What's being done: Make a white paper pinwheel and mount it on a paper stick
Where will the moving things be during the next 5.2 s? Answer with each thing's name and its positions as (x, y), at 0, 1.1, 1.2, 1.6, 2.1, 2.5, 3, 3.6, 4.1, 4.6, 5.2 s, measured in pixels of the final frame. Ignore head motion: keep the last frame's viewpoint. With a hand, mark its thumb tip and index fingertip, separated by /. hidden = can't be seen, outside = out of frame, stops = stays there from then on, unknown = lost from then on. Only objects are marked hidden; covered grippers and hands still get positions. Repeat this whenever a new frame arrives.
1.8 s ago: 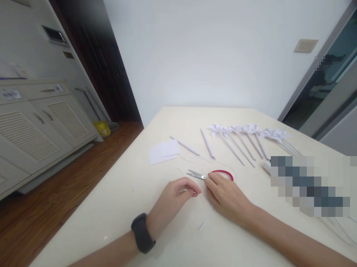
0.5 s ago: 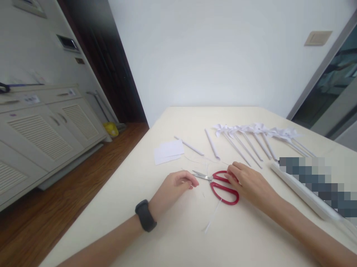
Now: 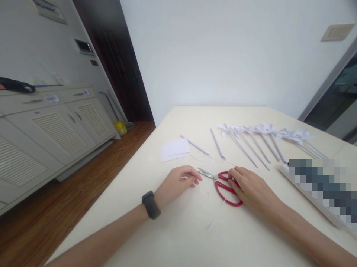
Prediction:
white paper square: (175, 148) hidden hidden (174, 144) (207, 163) (207, 168) (207, 170) (212, 171) (219, 173) (223, 179) (214, 186)
right hand: (232, 179)/(233, 184) (239, 172)/(234, 170) (238, 176)/(230, 174) (231, 185)/(224, 187) (222, 207)/(217, 209) (218, 208)/(217, 213) (220, 205)/(216, 209) (236, 173)/(237, 185) (232, 171)/(230, 180) (230, 178)/(226, 157) (230, 194)/(213, 173)

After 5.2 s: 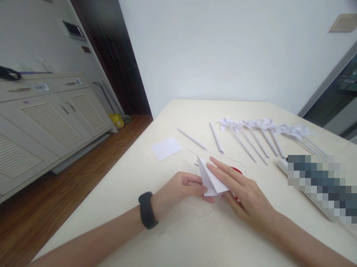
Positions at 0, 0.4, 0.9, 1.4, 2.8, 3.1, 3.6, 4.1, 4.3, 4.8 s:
white paper square: (212, 180) (209, 184) (215, 184) (211, 181) (218, 183) stops
left hand: (209, 190)/(218, 188) (208, 193)/(214, 196) (212, 196)/(213, 202) (211, 191)/(212, 196) (214, 202)/(219, 200) (214, 202)/(214, 205) (213, 203)/(212, 205) (210, 203)/(212, 205) (211, 203)/(212, 205) (214, 200)/(212, 205)
right hand: (227, 189)/(211, 167) (216, 199)/(204, 174) (217, 189)/(208, 171) (216, 193)/(210, 168) (221, 187)/(219, 188) stops

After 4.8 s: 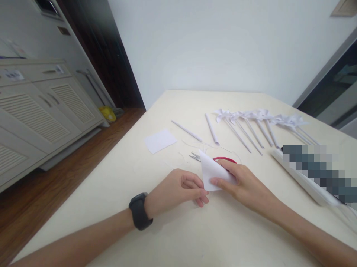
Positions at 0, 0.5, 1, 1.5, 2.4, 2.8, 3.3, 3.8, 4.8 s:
white paper square: (212, 174) (213, 175) (210, 169) (207, 162) (218, 189) (220, 192) (224, 203) (220, 211) (223, 217)
left hand: (208, 191)/(206, 196) (200, 186)/(197, 193) (195, 179)/(192, 186) (196, 173)/(191, 180) (205, 199)/(199, 203) (205, 203)/(196, 205) (204, 212)/(196, 214) (203, 228)/(195, 230) (204, 227)/(194, 226)
right hand: (213, 179)/(213, 180) (219, 173)/(227, 180) (222, 168)/(228, 175) (224, 164)/(229, 175) (213, 181)/(214, 185) (213, 177)/(229, 182) (216, 175)/(229, 183) (212, 173)/(222, 182) (219, 169)/(227, 184)

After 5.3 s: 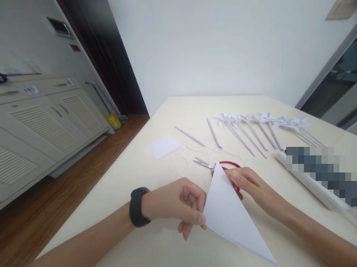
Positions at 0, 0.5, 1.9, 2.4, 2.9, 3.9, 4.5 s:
white paper square: (230, 215) (223, 199) (210, 170) (215, 178) (220, 192) (212, 165) (209, 174)
left hand: (209, 224)/(198, 222) (205, 211)/(195, 211) (197, 180)/(187, 186) (199, 190)/(192, 194) (202, 196)/(199, 201) (199, 174)/(195, 185) (203, 187)/(200, 201)
right hand: (226, 175)/(240, 195) (223, 178)/(239, 197) (228, 167)/(243, 184) (234, 162)/(231, 169) (223, 176)/(231, 184) (235, 163)/(225, 168) (219, 182)/(221, 191)

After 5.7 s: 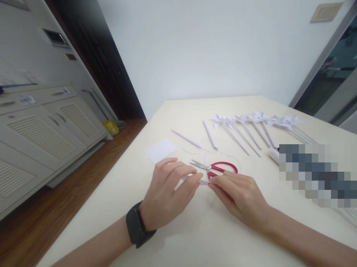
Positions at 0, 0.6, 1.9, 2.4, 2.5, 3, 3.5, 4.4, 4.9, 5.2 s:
white paper square: (203, 182) (203, 181) (202, 177) (200, 180) (200, 180) (198, 175) (199, 178) (202, 179) (210, 185) (206, 187)
left hand: (192, 185)/(202, 180) (199, 188)/(202, 193) (194, 178)/(197, 181) (200, 187)/(204, 193) (200, 187)/(204, 192) (194, 179)/(197, 184) (200, 185)/(205, 188) (185, 164)/(187, 161) (197, 180)/(199, 184) (205, 186)/(202, 188)
right hand: (215, 187)/(213, 190) (214, 188)/(210, 186) (222, 179)/(218, 179) (215, 188)/(207, 189) (214, 189)/(207, 189) (238, 156)/(234, 157) (213, 186)/(209, 186) (223, 176)/(221, 178) (217, 177)/(218, 177) (218, 179)/(217, 177)

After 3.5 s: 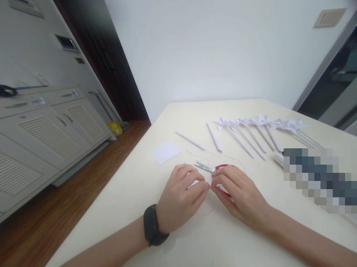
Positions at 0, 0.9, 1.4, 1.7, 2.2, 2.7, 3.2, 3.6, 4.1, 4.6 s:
white paper square: (204, 180) (208, 181) (215, 187) (211, 190) (206, 185) (206, 202) (206, 205) (204, 201) (198, 194) (189, 179)
red-handled scissors: (219, 174) (219, 174) (219, 174) (219, 174) (219, 174) (219, 174) (219, 174) (219, 174) (220, 177) (227, 178)
left hand: (205, 188)/(210, 191) (190, 166)/(193, 163) (203, 183)/(204, 186) (210, 188)/(207, 190) (206, 183)/(209, 176) (204, 177)/(210, 180) (200, 173)/(205, 178) (209, 188)/(215, 185) (207, 183)/(212, 174) (196, 173)/(197, 160)
right hand: (218, 188)/(214, 188) (229, 178)/(226, 181) (223, 179)/(223, 180) (223, 181)/(222, 180) (220, 179)/(221, 187) (216, 189)/(228, 200) (218, 196)/(231, 204) (218, 189)/(226, 200) (226, 183)/(222, 175) (228, 180)/(224, 184)

